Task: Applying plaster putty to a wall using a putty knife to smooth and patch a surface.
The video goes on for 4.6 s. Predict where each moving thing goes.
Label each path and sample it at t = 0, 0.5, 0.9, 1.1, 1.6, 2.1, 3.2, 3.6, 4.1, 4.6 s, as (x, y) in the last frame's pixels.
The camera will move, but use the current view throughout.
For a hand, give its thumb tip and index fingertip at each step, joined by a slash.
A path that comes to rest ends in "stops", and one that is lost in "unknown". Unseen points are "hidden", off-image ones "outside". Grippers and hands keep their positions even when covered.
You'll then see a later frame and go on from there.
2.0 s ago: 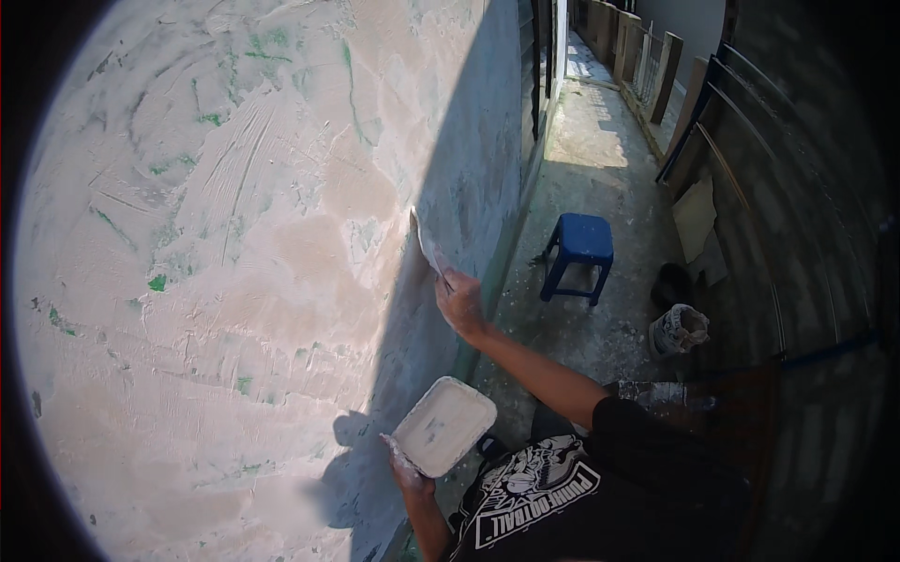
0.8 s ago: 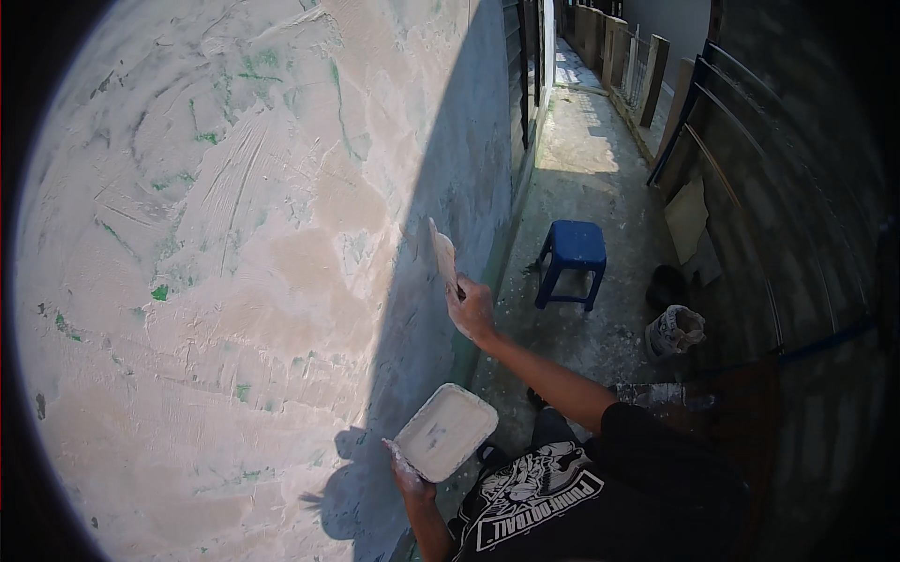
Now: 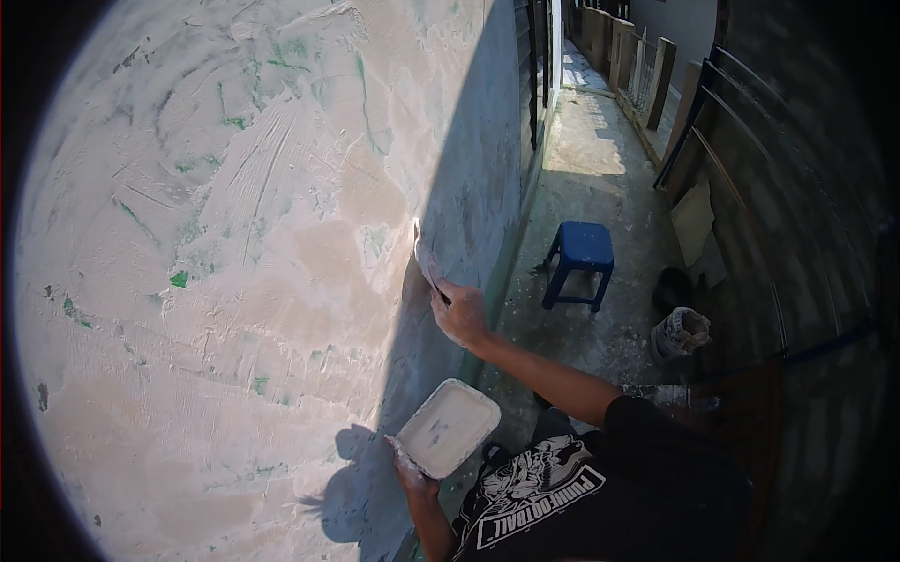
wide plaster-coated putty knife: (426, 261) (437, 348) (448, 430) (453, 438) (463, 428) (468, 433) (513, 282) (454, 277) (458, 279) (462, 293)
rectangular white putty tray: (447, 429) (443, 428) (437, 415) (447, 420) (466, 417) (459, 412) (453, 407) (444, 423) (456, 410) (467, 411)
left hand: (388, 442)/(416, 426) (383, 440)/(408, 424) (380, 427)/(409, 416) (389, 428)/(415, 419) (409, 422)/(436, 412) (399, 423)/(424, 413) (392, 424)/(417, 407) (390, 439)/(408, 426) (405, 420)/(422, 410) (420, 417)/(436, 410)
right hand: (437, 291)/(436, 279) (463, 363)/(458, 354) (471, 431)/(452, 428) (491, 434)/(473, 431) (497, 428)/(478, 420) (494, 431)/(475, 428) (516, 288)/(511, 284) (450, 302)/(453, 286) (465, 300)/(465, 293) (465, 318)/(466, 302)

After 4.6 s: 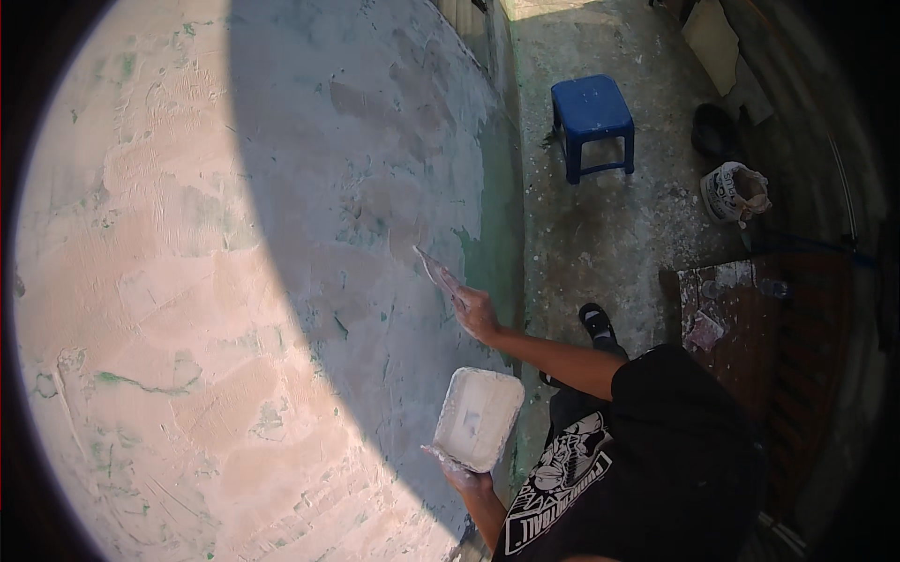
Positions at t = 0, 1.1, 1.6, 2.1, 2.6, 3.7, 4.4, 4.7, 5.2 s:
wide plaster-coated putty knife: (439, 274) (451, 298) (433, 285) (417, 317) (405, 288) (479, 502) (505, 536) (535, 525) (622, 459)
rectangular white putty tray: (477, 419) (463, 439) (466, 455) (470, 467) (465, 479) (473, 470) (500, 478) (525, 477) (538, 471)
left hand: (428, 449)/(447, 425) (416, 470)/(436, 443) (422, 484)/(442, 459) (427, 491)/(445, 469) (424, 502)/(439, 480) (429, 490)/(451, 468) (458, 506)/(478, 481) (487, 499)/(502, 475) (494, 498)/(514, 470)
right hand: (453, 301)/(446, 284) (466, 313)/(467, 299) (446, 306)/(442, 290) (430, 339)/(423, 323) (421, 314)/(414, 300) (495, 492)/(481, 493) (540, 525)/(529, 526) (563, 522)/(554, 519) (628, 472)/(621, 456)

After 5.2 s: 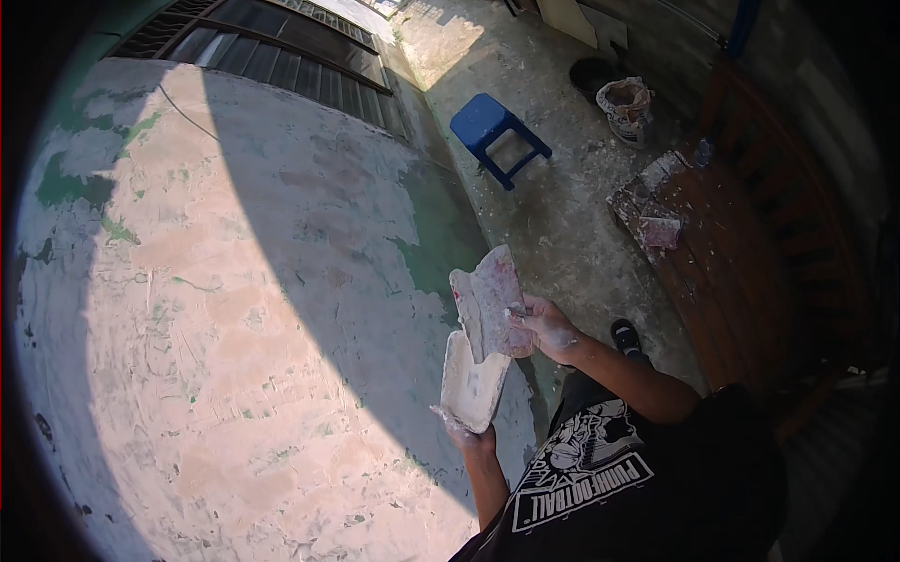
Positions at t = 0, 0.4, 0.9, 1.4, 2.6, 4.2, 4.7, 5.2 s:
wide plaster-coated putty knife: (491, 303) (528, 293) (484, 315) (429, 281) (411, 315) (435, 350) (495, 269) (501, 323)
rectangular white putty tray: (475, 379) (481, 371) (449, 400) hidden hidden hidden (497, 351) (503, 328)
left hand: (435, 408)/(452, 383) (438, 398)/(459, 374) (414, 431)/(428, 405) unknown
right hand: (507, 316)/(496, 305) (538, 306)/(526, 294) (495, 326)/(485, 314) (436, 288)/(435, 281) (428, 315)/(410, 303) (453, 354)/(435, 342) (498, 280)/(497, 276) (509, 329)/(504, 327)

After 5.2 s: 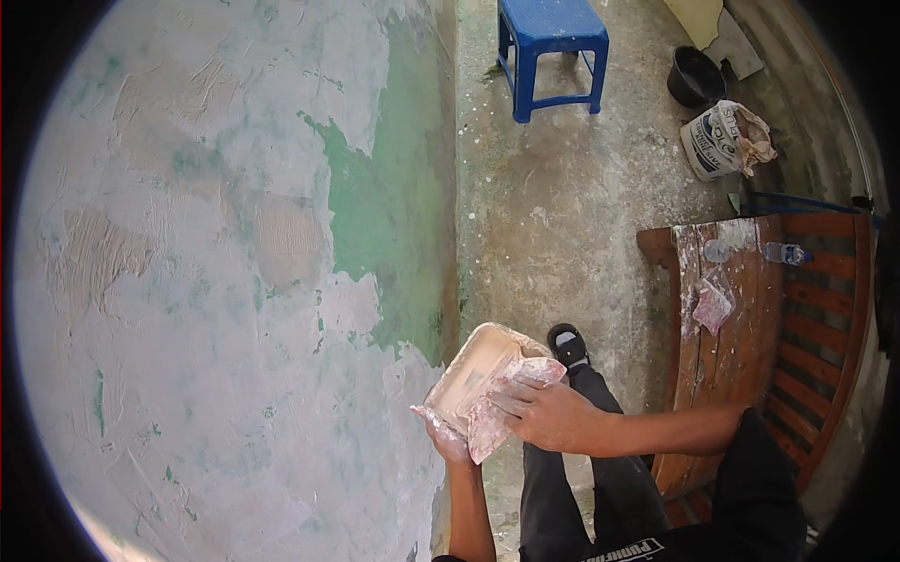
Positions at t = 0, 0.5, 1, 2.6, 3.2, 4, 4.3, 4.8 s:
wide plaster-coated putty knife: (506, 403) (498, 417) (466, 372) (352, 221) (373, 208) (346, 256) (331, 145) (336, 145)
rectangular white putty tray: (481, 379) (478, 391) (462, 413) hidden (470, 433) (477, 439) (479, 441) (485, 439)
left hand: (415, 408)/(445, 381) (408, 418)/(440, 393) (397, 426)/(428, 399) unknown
right hand: (523, 427)/(509, 412) (513, 440)/(509, 431) (500, 399)/(487, 386) (377, 254)/(361, 216) (392, 247)/(379, 212) (378, 274)/(353, 240) (365, 197)/(350, 155) (363, 192)/(347, 152)

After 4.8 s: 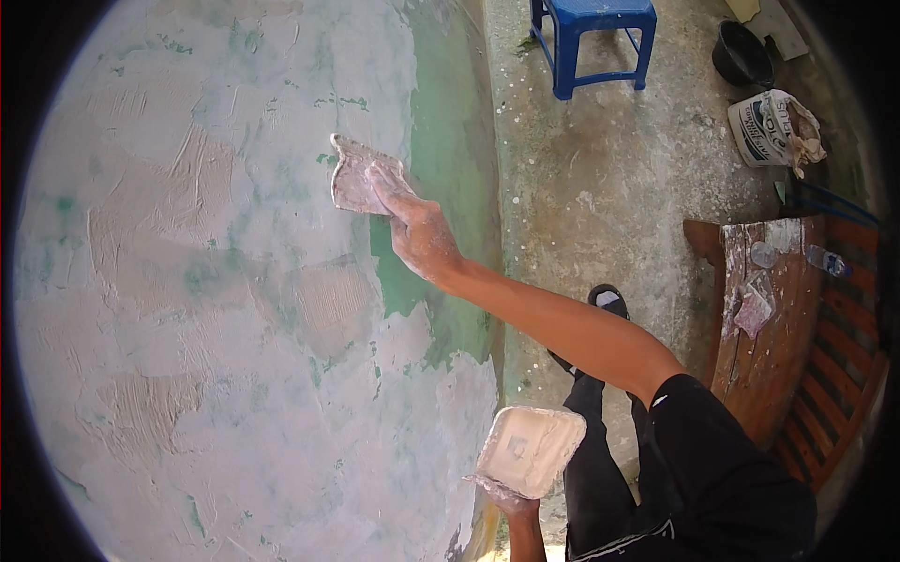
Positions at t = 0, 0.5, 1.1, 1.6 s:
wide plaster-coated putty knife: (366, 177) (401, 159) (546, 341) outside
rectangular white putty tray: (530, 451) (530, 446) (499, 445) (450, 484)
left hand: (471, 480)/(495, 442) (472, 474)/(496, 443) (423, 479)/(457, 444) (335, 500)/(386, 459)
right hand: (403, 226)/(380, 186) (424, 214)/(410, 175) (566, 366)/(551, 335) outside

